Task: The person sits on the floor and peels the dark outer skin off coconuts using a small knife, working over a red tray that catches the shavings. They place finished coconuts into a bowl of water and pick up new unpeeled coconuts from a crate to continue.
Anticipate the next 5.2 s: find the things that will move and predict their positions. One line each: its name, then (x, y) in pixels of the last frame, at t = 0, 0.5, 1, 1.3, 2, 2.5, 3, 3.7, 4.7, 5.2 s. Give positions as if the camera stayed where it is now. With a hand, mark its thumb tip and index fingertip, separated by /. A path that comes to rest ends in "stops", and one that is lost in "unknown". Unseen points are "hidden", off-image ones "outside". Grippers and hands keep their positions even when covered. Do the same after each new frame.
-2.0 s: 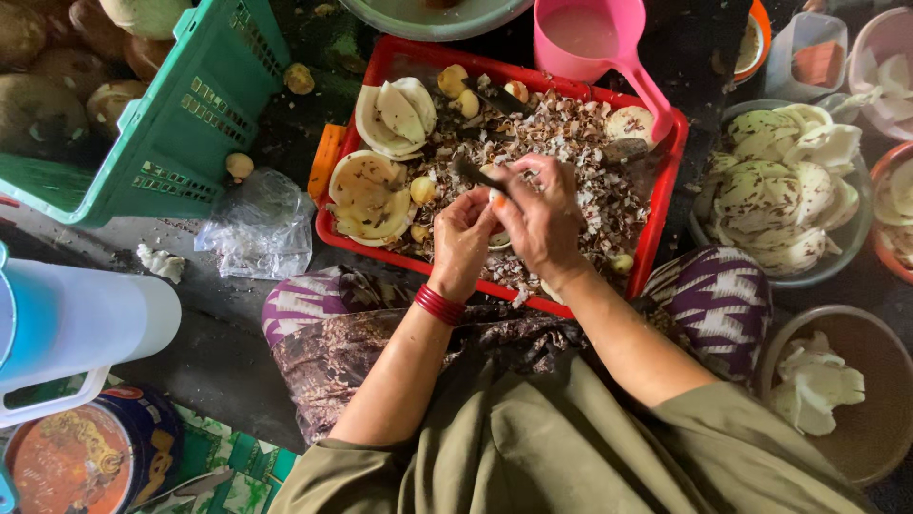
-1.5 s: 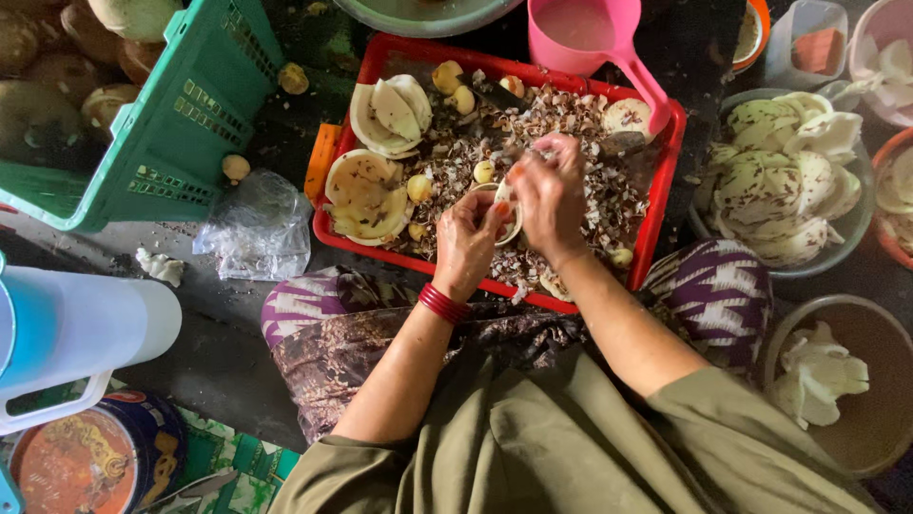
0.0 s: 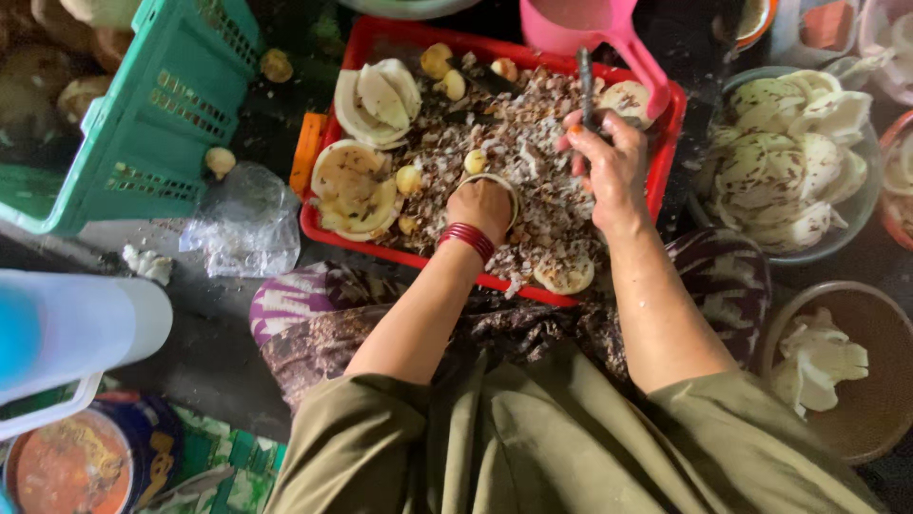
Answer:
black-handled metal peeler: (585, 91) (600, 89) (541, 128) (536, 129) (535, 121) (545, 147) (562, 157) stops
curved sliver of coconut flesh: hidden hidden (549, 151) (537, 146) (532, 145) (540, 157) stops
small chunk of coconut flesh: hidden hidden hidden hidden (475, 188) (446, 179) (442, 188) stops
left hand: (495, 208)/(489, 208) (503, 213)/(492, 212) (502, 202)/(495, 204) (495, 207)/(491, 206) (480, 180)/(471, 163) (434, 161)/(444, 154) (460, 193)/(456, 179) (462, 192)/(462, 182) stops
right hand: (575, 133)/(571, 126) (592, 129)/(586, 124) (542, 164)/(553, 152) (543, 162)/(555, 141) (525, 165)/(529, 157) (549, 169)/(547, 152) (482, 211)/(489, 217) (491, 220)/(490, 224) (484, 224)/(488, 223) (483, 219)/(489, 219)

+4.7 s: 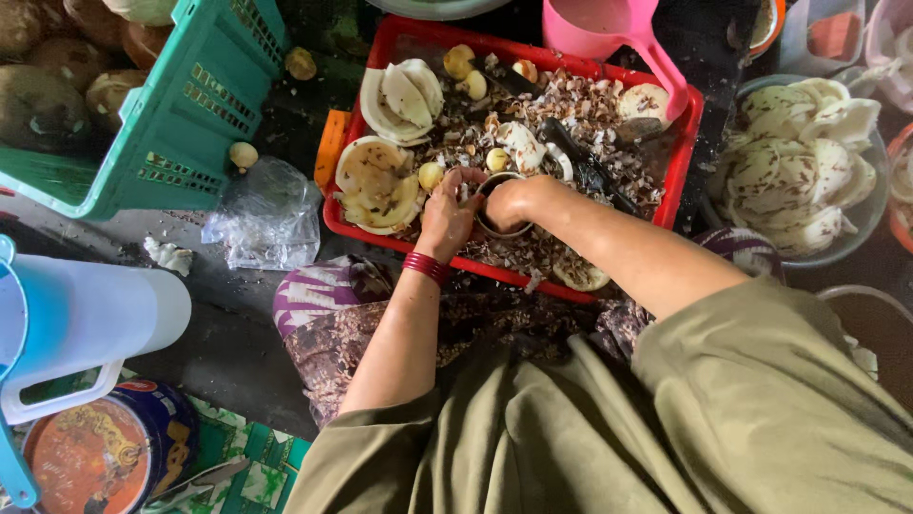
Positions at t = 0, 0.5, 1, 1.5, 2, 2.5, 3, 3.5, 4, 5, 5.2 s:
small chunk of coconut flesh: (464, 190) (465, 193) (462, 192) (464, 168) (465, 151) (427, 84) (428, 19) outside (393, 117) (397, 92) (393, 92)
left hand: (480, 197)/(479, 178) (483, 195)/(484, 180) (484, 196)/(485, 182) (468, 180)/(463, 141) (467, 169)/(469, 166) (433, 77)/(436, 81) outside outside (400, 117)/(391, 114) (399, 91)/(393, 90) (393, 92)/(387, 87)
right hand: (500, 226)/(504, 225) (499, 221)/(505, 221) (521, 216)/(507, 216) (519, 182)/(517, 190) (558, 170)/(542, 172) (490, 17)/outside outside (501, 60)/(500, 57) (537, 58)/(546, 51) outside outside

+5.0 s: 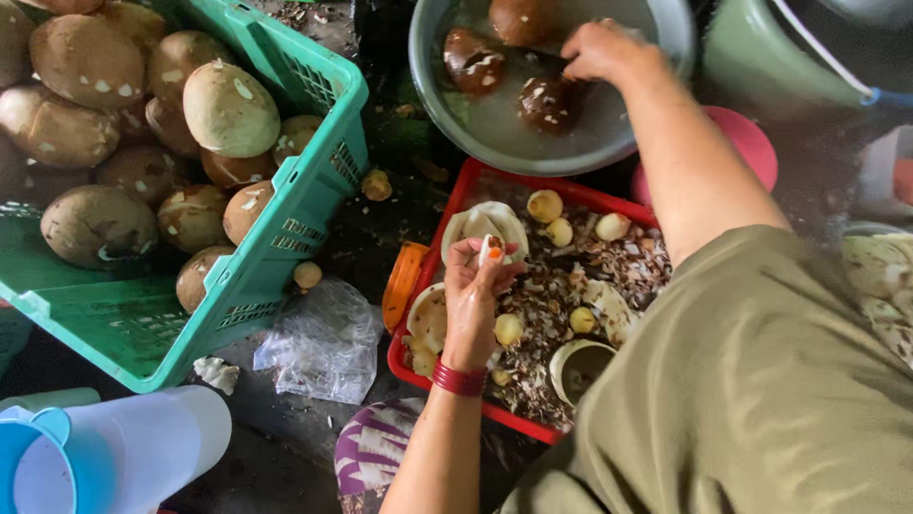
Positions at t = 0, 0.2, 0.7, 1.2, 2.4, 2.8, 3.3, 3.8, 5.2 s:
dark-bladed knife with wooden handle: hidden hidden hidden (636, 393) (619, 407) (622, 401) (624, 409) (620, 364) (612, 420)
small chunk of coconut flesh: (491, 251) (487, 253) (513, 252) hidden hidden hidden hidden hidden hidden
left hand: (494, 253)/(486, 246) (489, 256)/(481, 246) (509, 270)/(519, 258) (600, 351)/(612, 341) (585, 376)/(577, 381) (590, 381)/(599, 366) (592, 381)/(583, 385) (608, 387)/(614, 375) (574, 374)/(584, 362)
right hand: (555, 82)/(550, 58) (585, 116)/(581, 109) (593, 171)/(598, 125) (623, 396)/(652, 321) (598, 403)/(610, 347) (605, 400)/(619, 329) (602, 400)/(620, 342) (607, 362)/(613, 336) (600, 422)/(608, 362)

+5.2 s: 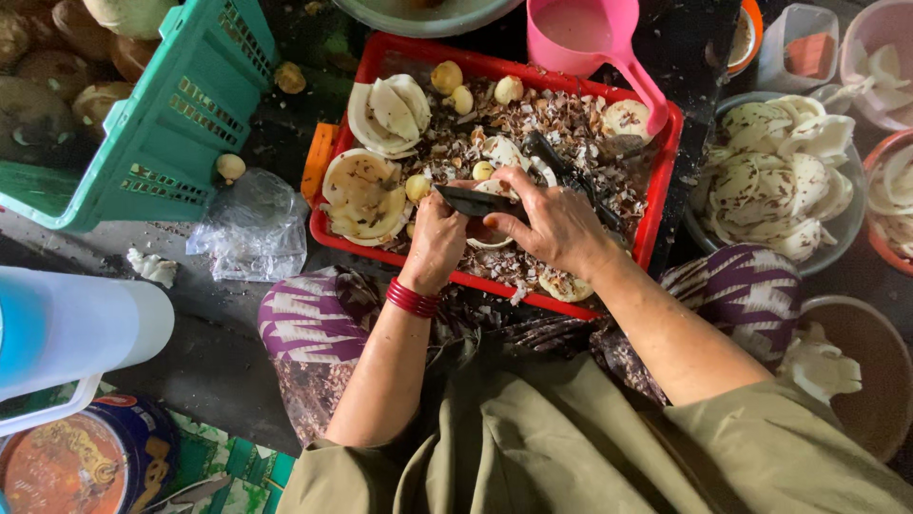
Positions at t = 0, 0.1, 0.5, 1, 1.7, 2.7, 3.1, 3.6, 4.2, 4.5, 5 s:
dark-bladed knife with wooden handle: (488, 204) (488, 202) (490, 199) (507, 152) (491, 184) (880, 310) (843, 283) (846, 315) (508, 181) (512, 172) (517, 177)
small chunk of coconut flesh: hidden hidden hidden (493, 195) (502, 215) outside (883, 212) hidden hidden hidden hidden
large piece of coconut flesh: (504, 153) (504, 153) (504, 153) (504, 153) (504, 153) (504, 153) (504, 153) (520, 164) (513, 167) (518, 177) (518, 189)
left hand: (472, 198)/(483, 191) (474, 199)/(483, 191) (475, 197)/(486, 203) (475, 193)/(487, 194) (491, 212)/(498, 215) (443, 171)/(439, 167) (507, 168)/(520, 151) (491, 159)/(502, 145) (510, 200)/(509, 184) stops
right hand: (486, 220)/(499, 180) (483, 217)/(498, 175) (491, 214)/(501, 183) (526, 166)/(517, 173) (499, 198)/(510, 187) outside (905, 224)/(911, 212) outside (495, 202)/(508, 117) (511, 191)/(525, 154) (517, 198)/(532, 164)

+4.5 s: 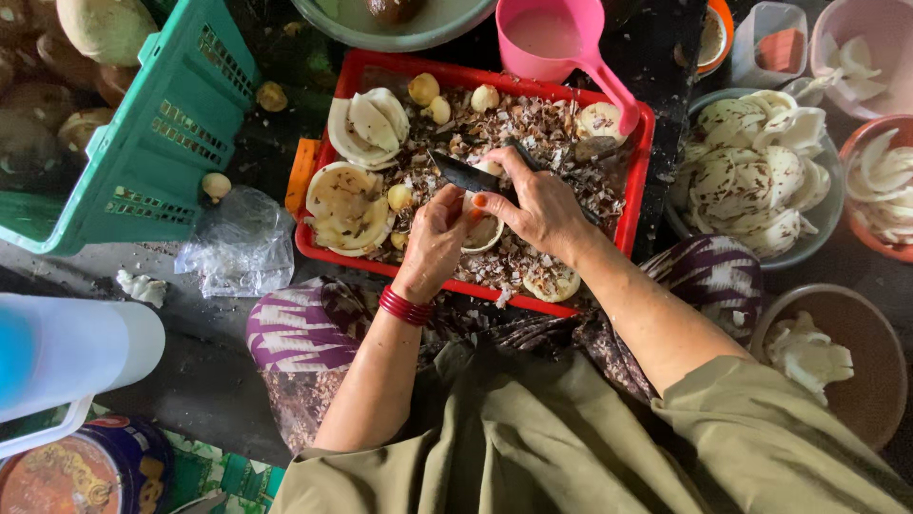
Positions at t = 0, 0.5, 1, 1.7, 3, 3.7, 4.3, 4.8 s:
dark-bladed knife with wooden handle: (478, 178) (483, 183) (483, 188) (485, 178) (479, 176) (559, 256) (486, 172) (465, 198)
large piece of coconut flesh: (482, 183) (482, 193) (476, 206) (470, 199) (481, 217) (475, 194) (486, 212) (412, 175)
left hand: (479, 206)/(478, 201) (477, 210)/(479, 197) (470, 220)/(477, 199) (466, 216)/(474, 187) (478, 229)/(477, 199) (477, 212)/(475, 186) (488, 223)/(491, 192) (426, 190)/(428, 180)
right hand: (478, 197)/(491, 161) (484, 204)/(498, 170) (485, 207)/(489, 174) (504, 197)/(499, 189) (480, 194)/(498, 170) (512, 162)/(501, 174) (487, 185)/(499, 185) (485, 216)/(465, 200)

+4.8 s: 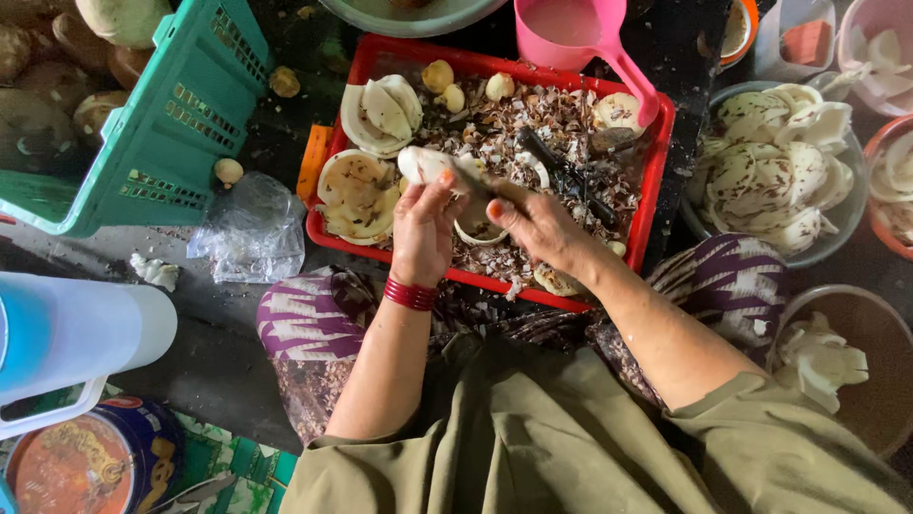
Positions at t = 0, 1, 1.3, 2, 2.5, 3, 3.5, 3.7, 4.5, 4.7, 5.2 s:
dark-bladed knife with wooden handle: (478, 190) (485, 189) (485, 170) (491, 177) (503, 174) (515, 171) stops
curved sliver of coconut flesh: (536, 167) (536, 167) (536, 167) (536, 167) (536, 167) (536, 167) (536, 167) (536, 167) (525, 164) (531, 169) (484, 181)
large piece of coconut flesh: (425, 166) (496, 178) (495, 188) (490, 211) (495, 158) (475, 71) outside (671, 54) hidden hidden hidden
left hand: (438, 181)/(440, 170) (482, 216)/(477, 216) (484, 225)/(484, 221) (496, 219)/(493, 209) (491, 193)/(497, 175) (408, 140)/(389, 131) (407, 156)/(395, 147) (411, 161)/(400, 153) (466, 193)/(462, 182) (463, 198)/(458, 187) (486, 198)/(498, 181)
right hand: (499, 208)/(478, 192) (487, 207)/(502, 156) (486, 191)/(503, 176) (496, 192)/(510, 171) (521, 158)/(521, 128) outside (456, 4)/outside (676, 75)/(683, 44) (534, 178)/(547, 166) (551, 179)/(555, 169) (546, 188)/(535, 182)

